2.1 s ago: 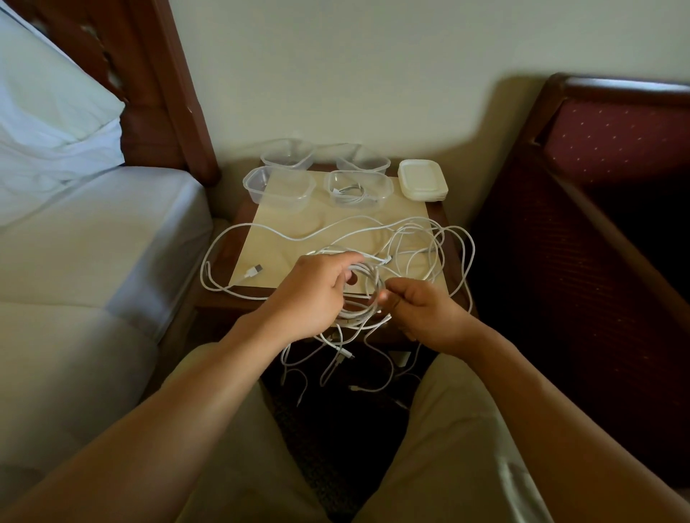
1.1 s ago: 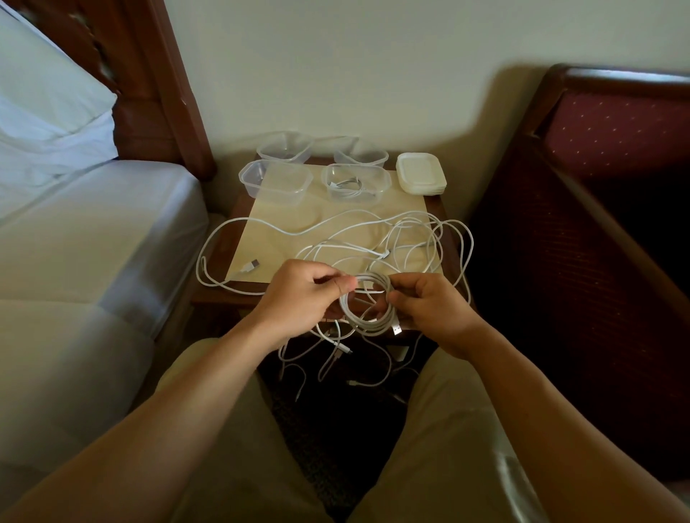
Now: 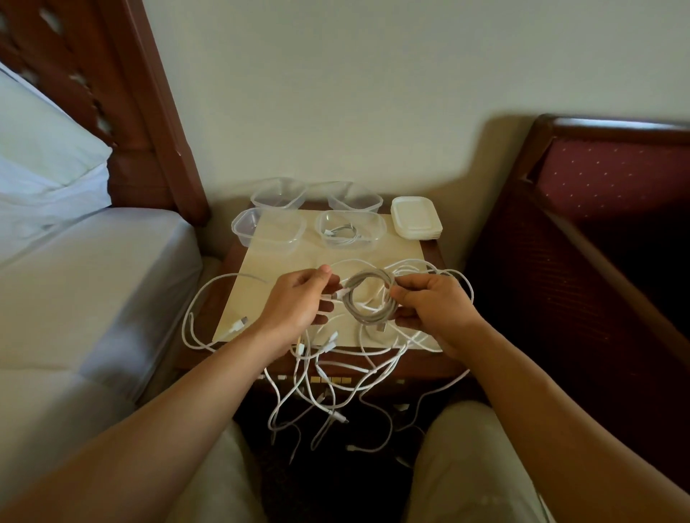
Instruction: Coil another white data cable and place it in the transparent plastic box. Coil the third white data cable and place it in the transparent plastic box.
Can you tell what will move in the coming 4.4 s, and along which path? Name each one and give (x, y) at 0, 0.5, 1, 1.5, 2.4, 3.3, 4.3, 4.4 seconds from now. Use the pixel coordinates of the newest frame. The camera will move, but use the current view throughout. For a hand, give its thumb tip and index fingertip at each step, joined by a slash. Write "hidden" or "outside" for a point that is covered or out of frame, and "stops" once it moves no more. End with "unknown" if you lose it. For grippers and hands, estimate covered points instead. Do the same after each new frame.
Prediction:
white data cable: (370, 297) (380, 231) (361, 213) (359, 222) (361, 229) stops
white data cable: hidden hidden hidden hidden hidden (413, 297) (354, 290) (303, 296)
left hand: (324, 263)/(340, 279) (328, 232)/(335, 227) (328, 223)/(325, 213) (327, 226)/(325, 220) (349, 234)/(352, 224) (366, 282)/(373, 263) (333, 288)/(349, 301) (309, 283)/(329, 292)
right hand: (392, 290)/(384, 285) (399, 228)/(395, 226) (380, 210)/(371, 211) (380, 215)/(376, 222) (390, 226)/(386, 223) (467, 302)/(471, 288) (415, 250)/(392, 247) (405, 291)/(388, 275)

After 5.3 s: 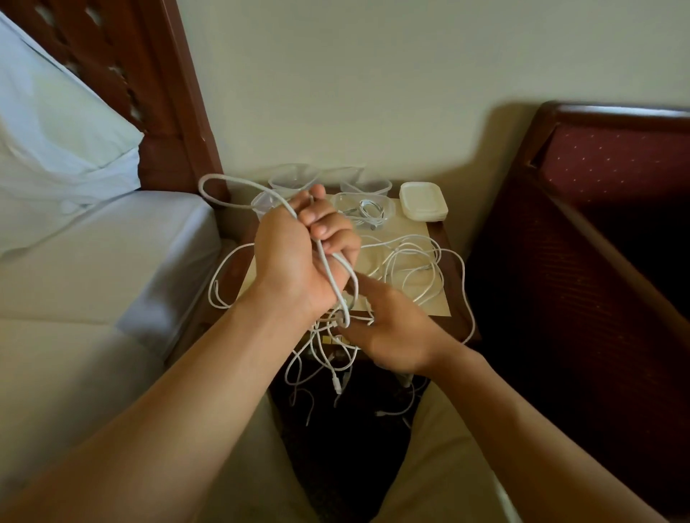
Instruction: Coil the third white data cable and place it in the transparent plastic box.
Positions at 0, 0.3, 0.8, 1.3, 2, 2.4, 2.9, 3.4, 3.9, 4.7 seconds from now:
white data cable: (309, 235) (293, 243) (303, 285) (313, 315) (319, 322) (364, 397) (373, 380) (386, 372) (352, 382) (350, 363)
left hand: (321, 198)/(322, 191) (306, 201)/(315, 205) (308, 269)/(322, 269) (307, 286)/(327, 296) (321, 301)/(341, 303) (351, 412)/(346, 448) (365, 330)/(377, 351) (372, 369)/(371, 394) (370, 382)/(337, 392) (337, 322)/(345, 335)
right hand: (338, 319)/(322, 293) (359, 295)/(344, 305) (364, 283)/(352, 280) (379, 334)/(350, 294) (362, 353)/(355, 377) (397, 319)/(381, 346) (383, 311)/(354, 347) (388, 310)/(361, 305) (369, 353)/(371, 395) (362, 317)/(349, 355)

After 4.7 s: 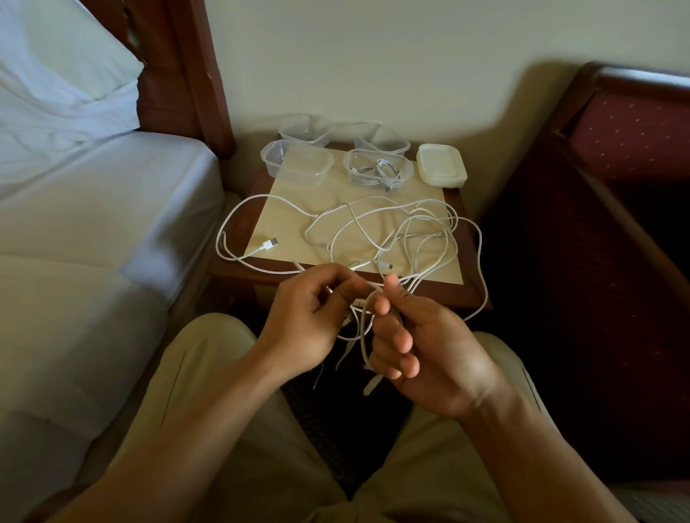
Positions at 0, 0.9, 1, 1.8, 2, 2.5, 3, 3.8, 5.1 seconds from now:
white data cable: (371, 320) (401, 279) (390, 291) (376, 324) (369, 348) (378, 320) (389, 303) (371, 275) (386, 283)
left hand: (360, 278)/(367, 292) (381, 307)/(398, 292) (384, 317)/(400, 302) (358, 300)/(357, 305) (352, 273)/(348, 276) (363, 315)/(355, 227) (363, 287)/(389, 308) (358, 325)/(349, 324) (359, 306)/(356, 250)
right hand: (389, 274)/(377, 311) (419, 221)/(382, 224) (399, 236)/(378, 234) (380, 289)/(374, 336) (364, 304)/(376, 356) (389, 264)/(378, 296) (405, 253)/(369, 252) (360, 265)/(372, 281) (412, 230)/(398, 267)

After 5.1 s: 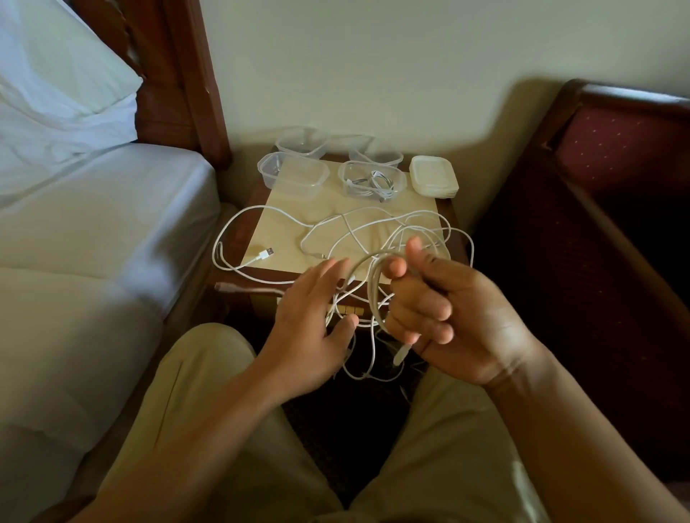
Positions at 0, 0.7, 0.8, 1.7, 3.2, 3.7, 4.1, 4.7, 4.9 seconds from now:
white data cable: (379, 291) (362, 334) (360, 334) (404, 283) (366, 332) (361, 346) (349, 322) (354, 322) (361, 326)
left hand: (354, 314)/(351, 259) (344, 278)/(362, 290) (339, 275)/(355, 302) (366, 307)/(377, 324) (346, 291)/(354, 309) (351, 289)/(353, 303) (334, 278)/(331, 289) (333, 279)/(341, 296) (330, 294)/(352, 299)
right hand: (404, 240)/(391, 276) (362, 287)/(332, 330) (362, 282)/(332, 328) (434, 224)/(395, 237) (364, 281)/(347, 330) (364, 274)/(344, 322) (360, 271)/(348, 325) (370, 296)/(362, 322) (376, 299)/(365, 321)

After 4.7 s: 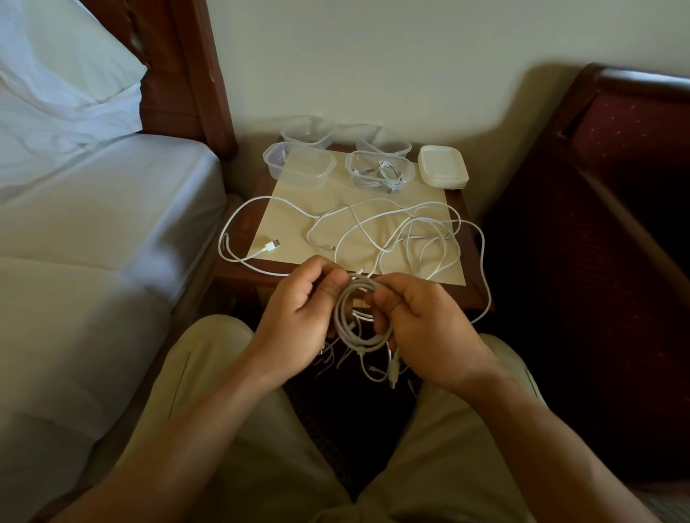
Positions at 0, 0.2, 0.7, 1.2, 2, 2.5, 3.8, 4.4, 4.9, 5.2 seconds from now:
white data cable: (362, 315) (370, 320) (364, 323) (352, 324) (347, 331) (347, 330) (358, 317) (370, 314) (359, 321) (346, 332)
left hand: (341, 271)/(349, 289) (338, 287)/(361, 292) (337, 281)/(361, 280) (326, 278)/(346, 276) (329, 291)/(351, 294) (333, 295)/(349, 295) (330, 296)/(355, 305) (361, 329)/(353, 287) (343, 285)/(357, 301) (333, 289)/(347, 310)
right hand: (379, 289)/(370, 315) (386, 292)/(374, 314) (380, 295)/(369, 318) (365, 297)/(358, 321) (360, 304)/(354, 330) (361, 305)/(356, 330) (372, 294)/(366, 318) (384, 291)/(378, 313) (371, 297)/(363, 316) (353, 307)/(342, 320)

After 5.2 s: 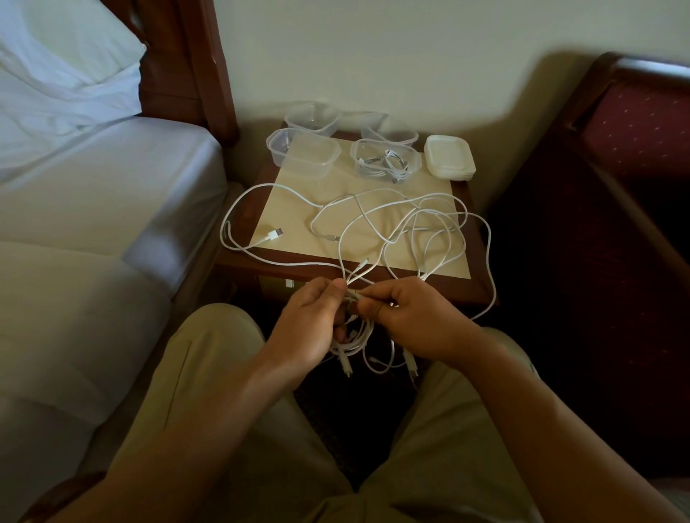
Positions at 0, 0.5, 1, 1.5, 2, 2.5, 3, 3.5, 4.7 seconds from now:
white data cable: (351, 324) (353, 321) (353, 324) (360, 324) (360, 319) (355, 315) (349, 316) (350, 317) (359, 295)
left hand: (339, 279)/(352, 301) (336, 272)/(345, 293) (336, 276)/(349, 297) (354, 279)/(355, 306) (349, 276)/(348, 300) (341, 273)/(347, 295) (336, 274)/(337, 297) (335, 273)/(345, 296) (336, 288)/(350, 285)
right hand: (359, 299)/(347, 312) (366, 306)/(361, 308) (346, 314)/(359, 309) (373, 307)/(371, 307) (360, 307)/(346, 307) (342, 312)/(363, 313) (384, 322)/(366, 331) (359, 310)/(348, 316) (378, 286)/(369, 288)

